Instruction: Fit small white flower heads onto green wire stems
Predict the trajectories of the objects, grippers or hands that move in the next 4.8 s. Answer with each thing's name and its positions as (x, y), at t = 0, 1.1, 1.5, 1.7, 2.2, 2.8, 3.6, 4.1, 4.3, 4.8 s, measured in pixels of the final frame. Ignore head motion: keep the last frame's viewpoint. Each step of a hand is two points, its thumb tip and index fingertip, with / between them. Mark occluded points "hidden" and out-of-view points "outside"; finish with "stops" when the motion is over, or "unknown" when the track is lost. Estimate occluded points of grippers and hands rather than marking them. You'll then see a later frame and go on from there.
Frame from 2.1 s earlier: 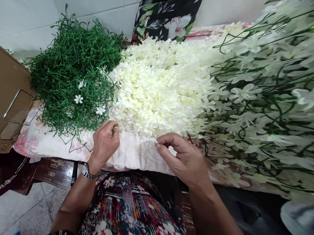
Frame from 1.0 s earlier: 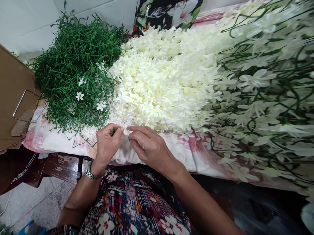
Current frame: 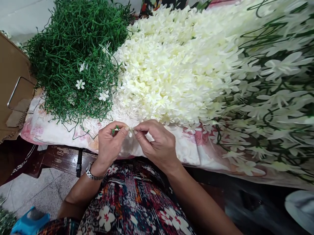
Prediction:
green wire stem: (115, 131) (117, 134) (125, 143) (128, 147) (125, 150) (127, 153) (131, 155) (133, 154) (127, 149) (121, 145)
small white flower head: (131, 131) (133, 141) (143, 144) (142, 145) (141, 145) (140, 149) (141, 149) (140, 147) (139, 145) (134, 142)
left hand: (128, 128)/(128, 130) (132, 138)/(130, 137) (130, 141)/(139, 133) (129, 147)/(139, 138) (132, 146)/(139, 146) (129, 148)/(139, 149) (131, 148)/(137, 151) (130, 147)/(136, 151) (130, 144)/(137, 146) (126, 143)/(132, 145)
right hand: (138, 133)/(135, 132) (139, 142)/(135, 140) (147, 143)/(145, 144) (148, 145)/(146, 147) (147, 147)/(144, 148) (145, 150)/(142, 150) (144, 149)/(142, 151) (143, 147)/(142, 149) (143, 146)/(140, 144) (137, 144)/(137, 143)

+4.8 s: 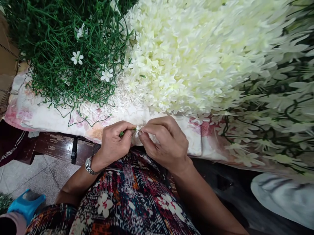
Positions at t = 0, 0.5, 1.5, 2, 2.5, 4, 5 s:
right hand: (142, 132)/(142, 131) (141, 133)/(140, 133) (142, 132)/(137, 132) (142, 133)/(137, 132) (146, 132)/(141, 132) (142, 128)/(140, 131) (139, 126)/(137, 130)

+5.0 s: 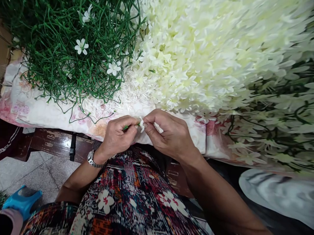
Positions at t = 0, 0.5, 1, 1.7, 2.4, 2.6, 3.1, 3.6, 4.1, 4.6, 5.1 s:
green wire stem: (126, 127) (127, 128) (128, 127) (121, 131) (123, 134) (123, 134) (126, 133) (127, 133) (127, 132) (120, 131) (122, 132)
small white flower head: (142, 125) (140, 124) (140, 124) (144, 129) (145, 134) (145, 132) (145, 129) (143, 128) (141, 127) (139, 127) (138, 126)
left hand: (134, 126)/(139, 130) (134, 127)/(139, 131) (135, 127)/(139, 132) (140, 130)/(143, 132) (140, 134)/(145, 135) (140, 134)/(145, 134) (138, 131)/(144, 132) (137, 130)/(141, 135) (135, 130)/(138, 135) (135, 128)/(139, 132) (134, 128)/(138, 131)
right hand: (147, 124)/(146, 128) (146, 124)/(144, 128) (145, 124)/(144, 127) (155, 134)/(149, 131) (153, 138)/(149, 135) (153, 135)/(149, 134) (152, 131)/(148, 132) (148, 131)/(145, 133) (146, 129)/(142, 131) (148, 131)/(143, 132) (145, 128)/(141, 131)

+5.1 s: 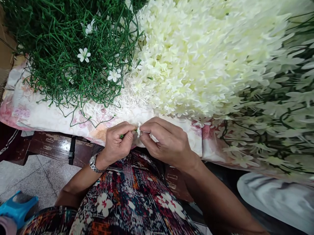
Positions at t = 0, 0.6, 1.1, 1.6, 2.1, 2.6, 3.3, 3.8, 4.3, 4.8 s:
green wire stem: (122, 136) (119, 132) (121, 135) (135, 130) (129, 135) (135, 127) (148, 125) (138, 131) (136, 132) (139, 136)
small white flower head: (138, 130) (141, 133) (139, 135) (145, 131) (147, 141) (157, 145) (155, 159) (148, 157) (143, 158) (138, 165)
small white flower head: hidden hidden hidden hidden hidden hidden (171, 116) (151, 131) (149, 132) (156, 135)
thin white plastic stamen: (147, 132) (149, 133) (150, 135) (152, 138) (153, 140) hidden hidden hidden hidden hidden
left hand: (135, 132)/(138, 135) (136, 134)/(136, 136) (136, 135)/(138, 141) (136, 134)/(141, 130) (129, 119)/(136, 115) (138, 116)/(141, 119) (159, 125)/(164, 109) (144, 130)/(147, 134) (143, 132)/(143, 137) (150, 138)/(149, 144)
right hand: (145, 132)/(141, 135) (153, 139)/(149, 133) (146, 138)/(143, 139) (151, 136)/(147, 137) (157, 143)/(150, 141) (192, 87)/(192, 87) (183, 118)/(185, 119) (155, 133)/(154, 130) (147, 138)/(151, 134) (154, 138)/(155, 137)

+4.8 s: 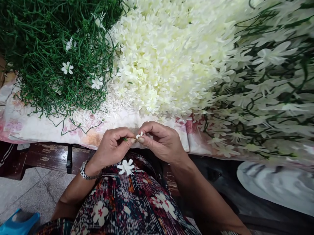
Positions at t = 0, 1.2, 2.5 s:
green wire stem: (125, 139) (124, 139) (111, 132)
small white flower head: (126, 167) (127, 166) (115, 159)
small white flower head: (140, 136) (139, 138) (124, 132)
left hand: (135, 140)/(135, 145) (134, 140)/(133, 145) (121, 130)/(120, 136)
right hand: (138, 139)/(140, 138) (139, 140)/(142, 139) (173, 125)/(169, 120)

